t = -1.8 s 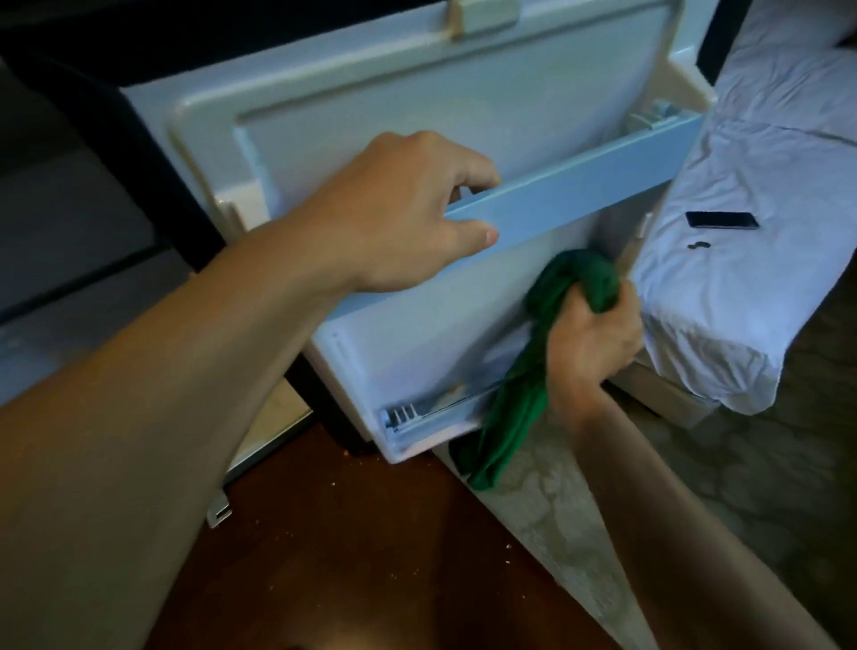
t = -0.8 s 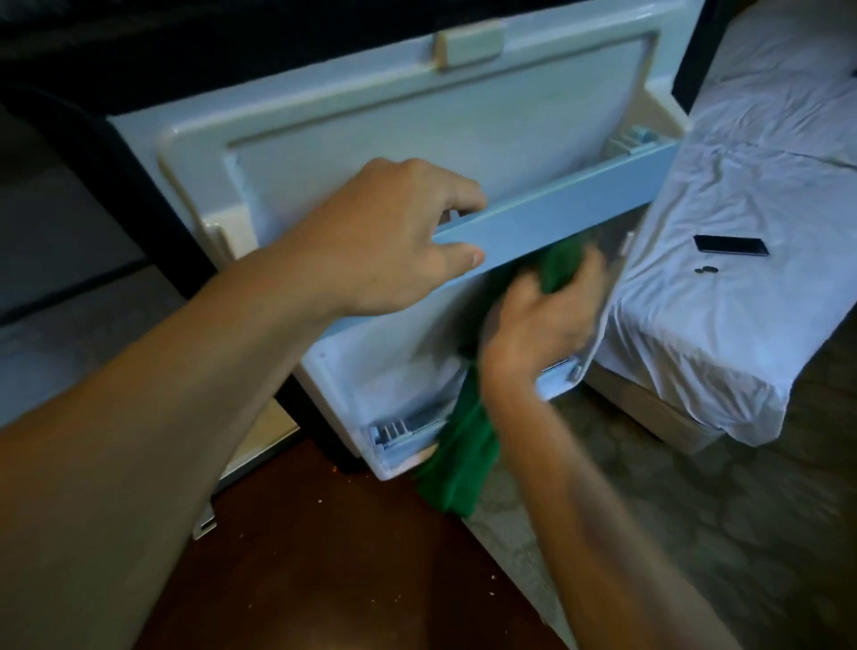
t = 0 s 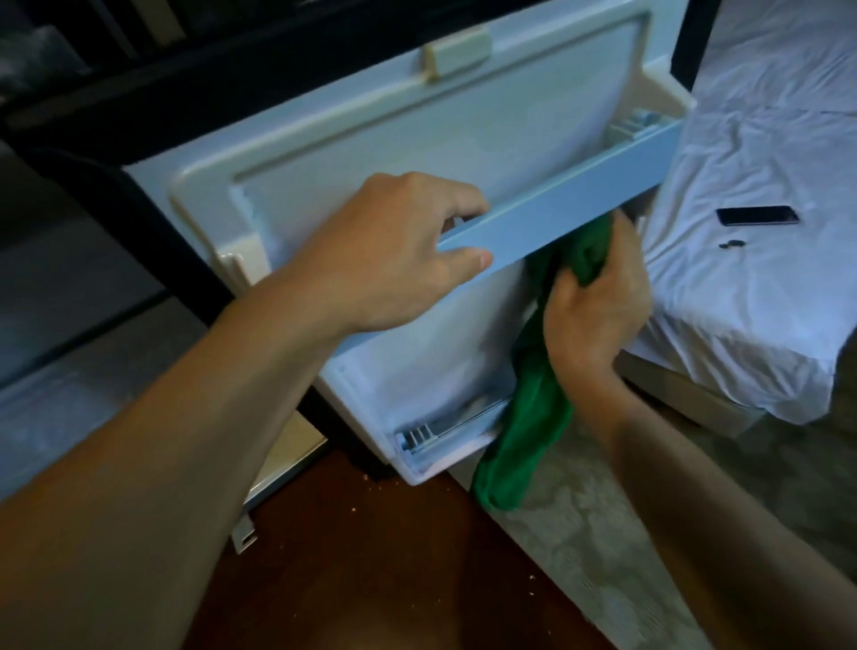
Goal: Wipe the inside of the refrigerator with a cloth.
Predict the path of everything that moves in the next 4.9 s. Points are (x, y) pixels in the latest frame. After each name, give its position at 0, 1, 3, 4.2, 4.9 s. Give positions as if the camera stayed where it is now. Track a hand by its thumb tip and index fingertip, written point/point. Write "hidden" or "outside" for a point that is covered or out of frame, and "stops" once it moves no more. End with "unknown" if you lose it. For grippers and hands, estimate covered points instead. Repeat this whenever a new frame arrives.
green cloth: (538, 375) (513, 368) (253, 497) (32, 572) (193, 527)
mini fridge door: (435, 241) (439, 245) (283, 425) stops
left hand: (496, 249)/(488, 235) (491, 270)/(478, 268) outside outside (9, 430)/(13, 394)
right hand: (579, 265)/(612, 206) (535, 328)/(553, 275) (241, 489)/(229, 430) outside (176, 558)/(190, 468)

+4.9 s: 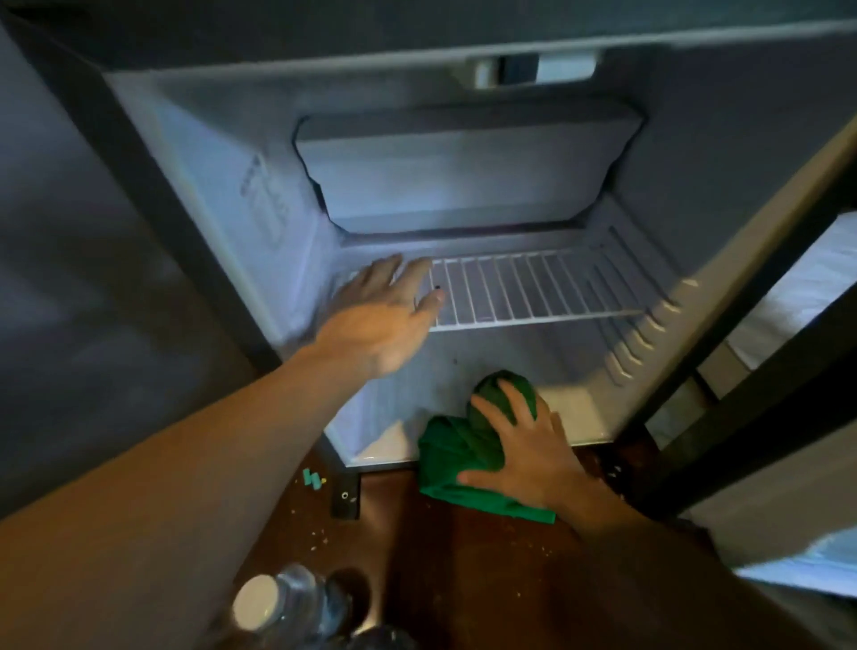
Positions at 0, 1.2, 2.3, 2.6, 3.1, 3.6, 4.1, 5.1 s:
green cloth: (471, 453) (386, 425) (429, 421) (436, 399) (473, 399) (519, 393) (546, 451) outside
left hand: (436, 289)/(432, 256) (446, 289)/(439, 240) (443, 290)/(436, 242) (444, 290)/(438, 240) (446, 293)/(440, 242) (446, 293)/(442, 245) (438, 296)/(432, 255) (262, 501)/(265, 456)
right hand: (460, 475)/(475, 394) (383, 413)/(383, 381) (435, 404)/(431, 381) (433, 335)/(443, 315) (467, 356)/(476, 330) (509, 369)/(522, 356) (544, 437)/(555, 413) (553, 577)/(577, 514)

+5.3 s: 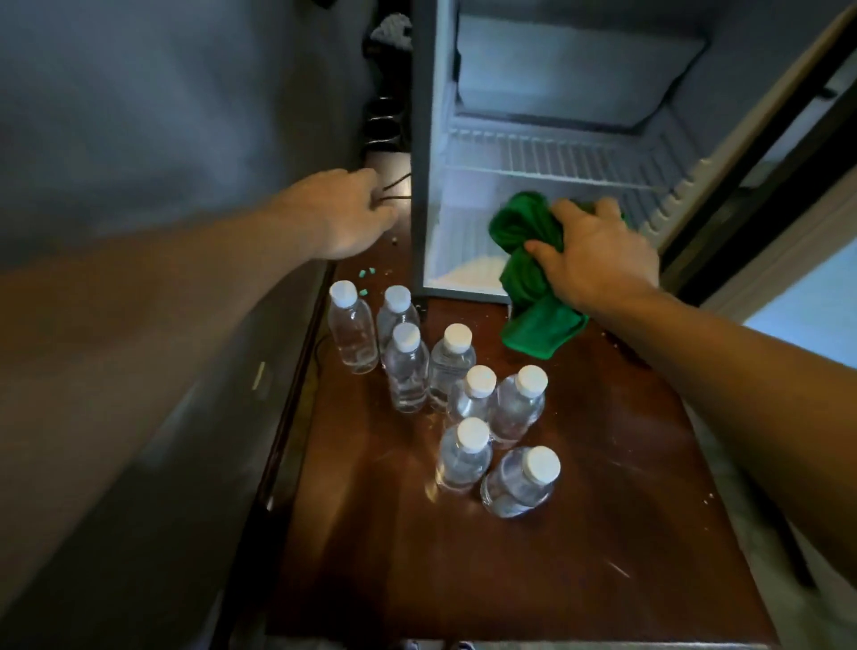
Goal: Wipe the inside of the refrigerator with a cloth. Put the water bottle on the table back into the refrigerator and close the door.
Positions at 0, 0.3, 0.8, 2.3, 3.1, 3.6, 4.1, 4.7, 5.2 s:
green cloth: (536, 275) (395, 333) (325, 524) (389, 540) stops
clear water bottle: (463, 456) (463, 456) (463, 456) (581, 221) (540, 72) (529, 56) (516, 38) stops
clear water bottle: (520, 482) (520, 482) (520, 482) (683, 269) (582, 88) (530, 98) (541, 67) stops
clear water bottle: (471, 397) (471, 397) (471, 397) (471, 397) (471, 397) (471, 397) (471, 397) (471, 397) (475, 415)
left hand: (398, 202)/(380, 183) (291, 226)/(277, 207) (236, 352)/(228, 327) (662, 118)/(596, 85) (541, 14)/(515, 24) unknown
right hand: (529, 240)/(551, 218) (374, 273)/(393, 228) (325, 500)/(323, 465) (693, 150)/(750, 148) (573, 44)/(582, 48) (534, 56)/(536, 75) (555, 41)/(556, 57) (533, 311)/(545, 332) (514, 403)/(527, 373)

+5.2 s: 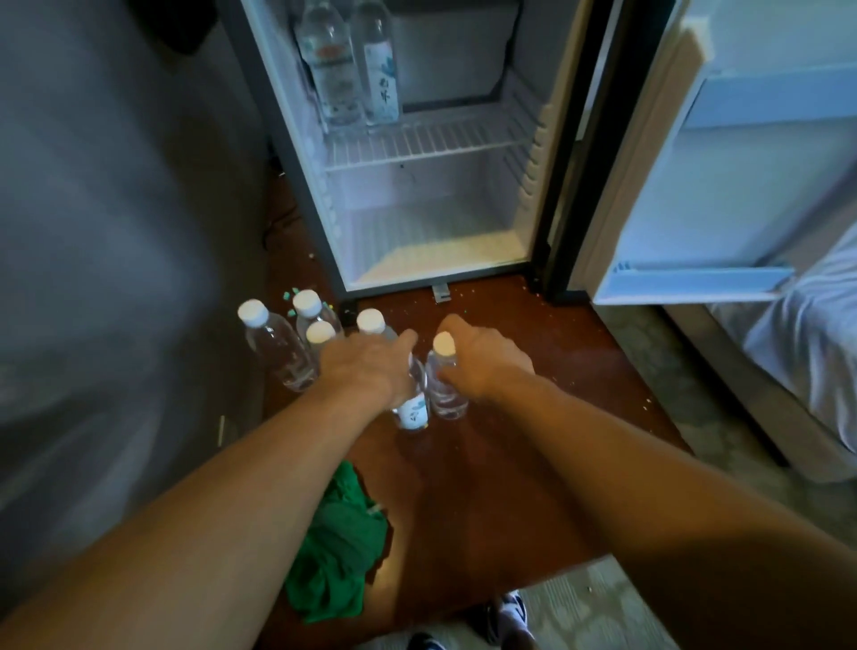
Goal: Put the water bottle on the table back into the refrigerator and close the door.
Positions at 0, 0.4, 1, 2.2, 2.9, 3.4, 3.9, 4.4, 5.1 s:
clear water bottle: (410, 395) (418, 370) (308, 56) (329, 78) stops
clear water bottle: (446, 378) (466, 373) (391, 41) (375, 70) stops
clear water bottle: (323, 343) (323, 343) (323, 343) (323, 343) (342, 373) (374, 312) (446, 59) (429, 52) (406, 42)
clear water bottle: (375, 331) (375, 331) (375, 331) (375, 331) (374, 360) (420, 297) (490, 50) (472, 42) (447, 31)
left hand: (416, 374)/(410, 340) (448, 332)/(421, 321) outside (356, 94)/(325, 58) (339, 352)/(323, 318) (390, 260)/(370, 257) (458, 10)/(448, 6) (428, 11)/(404, 11) (296, 149)/(296, 144)
right hand: (437, 371)/(442, 340) (446, 320)/(469, 303) outside (395, 101)/(416, 96) (368, 368)/(372, 321) (409, 255)/(425, 246) (479, 19)/(496, 14) (462, 17)/(469, 31) (370, 157)/(370, 158)

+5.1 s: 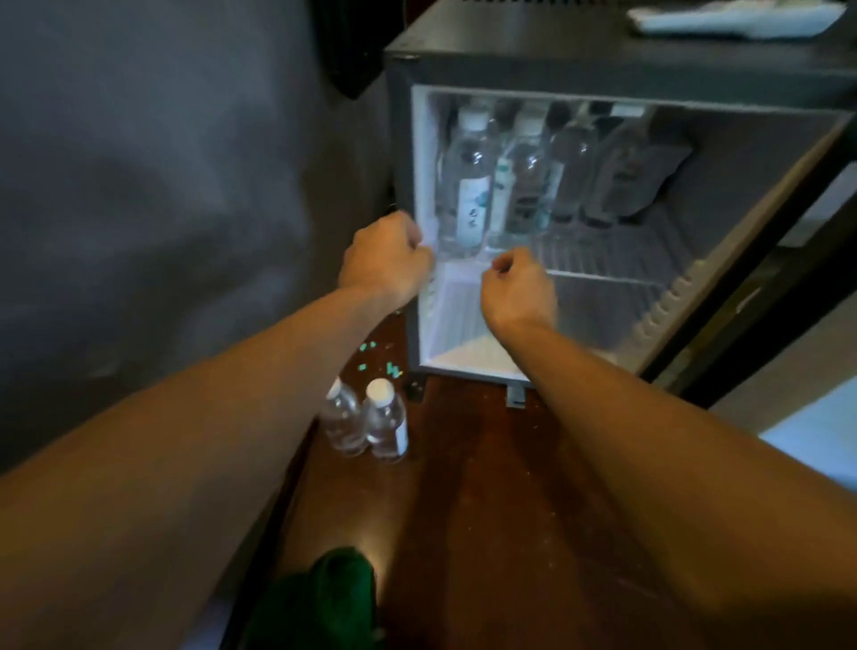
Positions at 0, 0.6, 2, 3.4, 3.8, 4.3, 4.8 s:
mini fridge door: (797, 369) (797, 369) (797, 369) outside outside outside (619, 377)
clear water bottle: (341, 417) (350, 408) (597, 189) hidden hidden (726, 216) hidden
clear water bottle: (386, 421) (389, 416) (662, 191) hidden hidden (829, 226) hidden
left hand: (425, 249)/(426, 244) (361, 386)/(345, 377) (634, 137)/(595, 156) outside outside (640, 200)/(579, 130) (296, 31)/(247, 93)
right hand: (495, 269)/(494, 265) (379, 403)/(391, 380) (665, 138)/(676, 159) outside outside outside/(856, 233) (551, 142)/(614, 66)

